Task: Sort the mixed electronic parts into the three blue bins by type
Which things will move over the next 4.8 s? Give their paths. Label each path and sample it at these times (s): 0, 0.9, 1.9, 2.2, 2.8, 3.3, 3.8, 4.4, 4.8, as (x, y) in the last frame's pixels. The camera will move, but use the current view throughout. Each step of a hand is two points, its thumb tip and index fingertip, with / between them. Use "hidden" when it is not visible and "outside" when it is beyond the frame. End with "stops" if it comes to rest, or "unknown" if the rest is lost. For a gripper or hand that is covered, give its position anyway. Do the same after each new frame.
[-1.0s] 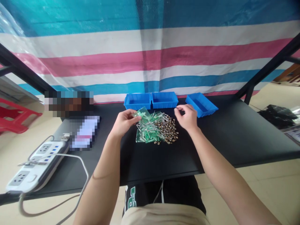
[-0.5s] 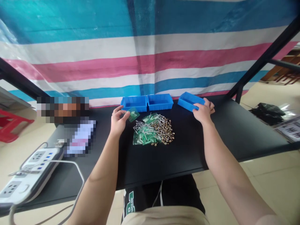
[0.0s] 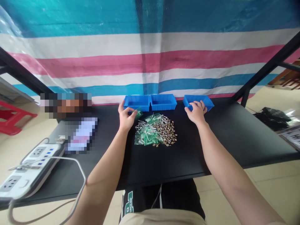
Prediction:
blue plastic bin: (198, 103) (189, 101) stops
small green parts packet: (138, 114) (147, 114) (148, 116) (150, 115) (157, 115) (130, 100) (139, 103) (140, 104) (140, 105)
left hand: (136, 111)/(134, 112) (144, 110)/(143, 114) (144, 111)/(143, 115) (147, 112)/(145, 116) (155, 116)/(152, 116) (129, 103)/(127, 102) (137, 103)/(138, 102) (141, 102)/(139, 104) (149, 117)/(150, 114)
right hand: (186, 108)/(187, 105) (167, 114)/(166, 110) (181, 108)/(182, 105) (177, 108)/(177, 107) (161, 116)/(163, 114) (165, 114)/(165, 113) (163, 116)/(162, 115) stops

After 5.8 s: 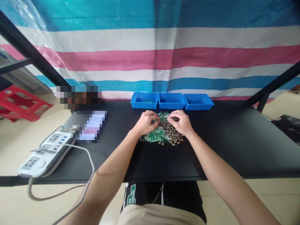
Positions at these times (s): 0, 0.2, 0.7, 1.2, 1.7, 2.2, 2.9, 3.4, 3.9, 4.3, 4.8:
thin silver metal pin: hidden (168, 116) (167, 117) (193, 102) (193, 104) hidden hidden hidden hidden hidden hidden
thin silver metal pin: hidden hidden hidden hidden hidden hidden hidden hidden (168, 118) (166, 117) (175, 108)
left hand: (159, 121)/(160, 121) (162, 119)/(163, 118) (164, 118)/(165, 119) (160, 119)/(159, 118) (163, 121)/(161, 119) (163, 124)/(161, 119) (161, 123)/(162, 122) (161, 123)/(162, 121) (165, 122)/(165, 120) (162, 118)/(162, 120) (161, 116)/(159, 111)
right hand: (168, 118)/(168, 120) (171, 115)/(171, 116) (169, 117)/(169, 116) (196, 103)/(196, 103) (197, 103)/(197, 102) (190, 106)/(190, 103) (173, 119)/(170, 118) (170, 120)/(168, 118) (168, 118)/(169, 118) (169, 118)/(168, 117) (178, 111)/(177, 112)

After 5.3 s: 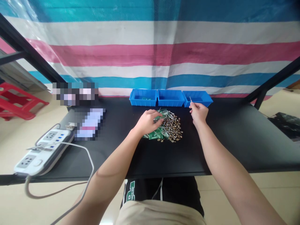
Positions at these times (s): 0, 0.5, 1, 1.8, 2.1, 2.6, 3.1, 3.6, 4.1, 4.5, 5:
thin silver metal pin: hidden hidden hidden hidden (166, 120) (165, 114) (166, 114) (194, 98) (193, 99) hidden hidden
right hand: (191, 102)/(190, 104) (192, 100)/(191, 103) (172, 120)/(174, 118) (166, 123)/(166, 126) (168, 119)/(168, 123) (167, 115)/(167, 115) (169, 115)/(169, 116) (197, 98)/(194, 102) (199, 97)/(197, 99) (176, 114)/(176, 115) (170, 122)/(170, 125)

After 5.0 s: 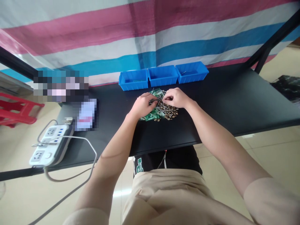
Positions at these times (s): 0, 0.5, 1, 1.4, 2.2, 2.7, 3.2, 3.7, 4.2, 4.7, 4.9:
left hand: (156, 101)/(158, 100) (158, 99)/(158, 97) (158, 98)/(158, 99) (155, 96)/(154, 96) (155, 96)/(154, 93) (155, 98)/(155, 95) (158, 103)/(159, 99) stops
right hand: (164, 101)/(164, 104) (163, 97)/(165, 99) (159, 96)/(160, 98) (158, 100)/(155, 97) (164, 87)/(166, 75) (164, 85)/(165, 77) (166, 105)/(166, 100) (165, 108)/(166, 105) (165, 106)/(166, 106) (164, 97)/(165, 101) (161, 97)/(160, 100)

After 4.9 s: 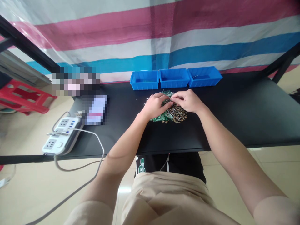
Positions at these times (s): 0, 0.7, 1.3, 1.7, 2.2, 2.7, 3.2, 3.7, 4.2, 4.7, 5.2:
left hand: (172, 103)/(171, 100) (171, 101)/(167, 102) (168, 98)/(166, 101) (168, 98)/(166, 101) (168, 98)/(167, 93) (168, 99)/(168, 95) (168, 100)/(168, 96) (168, 101)/(168, 97) (168, 102)/(168, 100) stops
right hand: (172, 99)/(170, 102) (169, 100)/(169, 101) (170, 102)/(166, 99) (171, 103)/(166, 99) (174, 91)/(177, 78) (174, 92)/(178, 78) (173, 92)/(178, 78) (173, 93)/(178, 79) (175, 95)/(175, 93) (174, 108)/(174, 103) (175, 107)/(175, 107)

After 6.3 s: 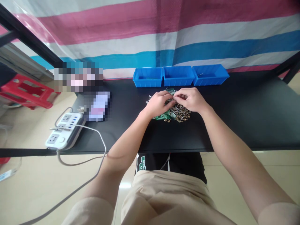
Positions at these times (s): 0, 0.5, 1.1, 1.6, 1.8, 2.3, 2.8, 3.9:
left hand: (175, 101)/(174, 101) (174, 101)/(170, 100) (171, 95)/(169, 98) (173, 95)/(170, 94) (172, 96)/(170, 95) (171, 98)/(171, 97) (171, 99)/(171, 97) (173, 104)/(173, 100)
right hand: (174, 98)/(174, 100) (174, 98)/(175, 100) (174, 100)/(169, 95) (175, 99)/(170, 90) (178, 94)/(177, 76) (182, 92)/(186, 73) (180, 92)/(185, 75) (177, 105)/(177, 102)

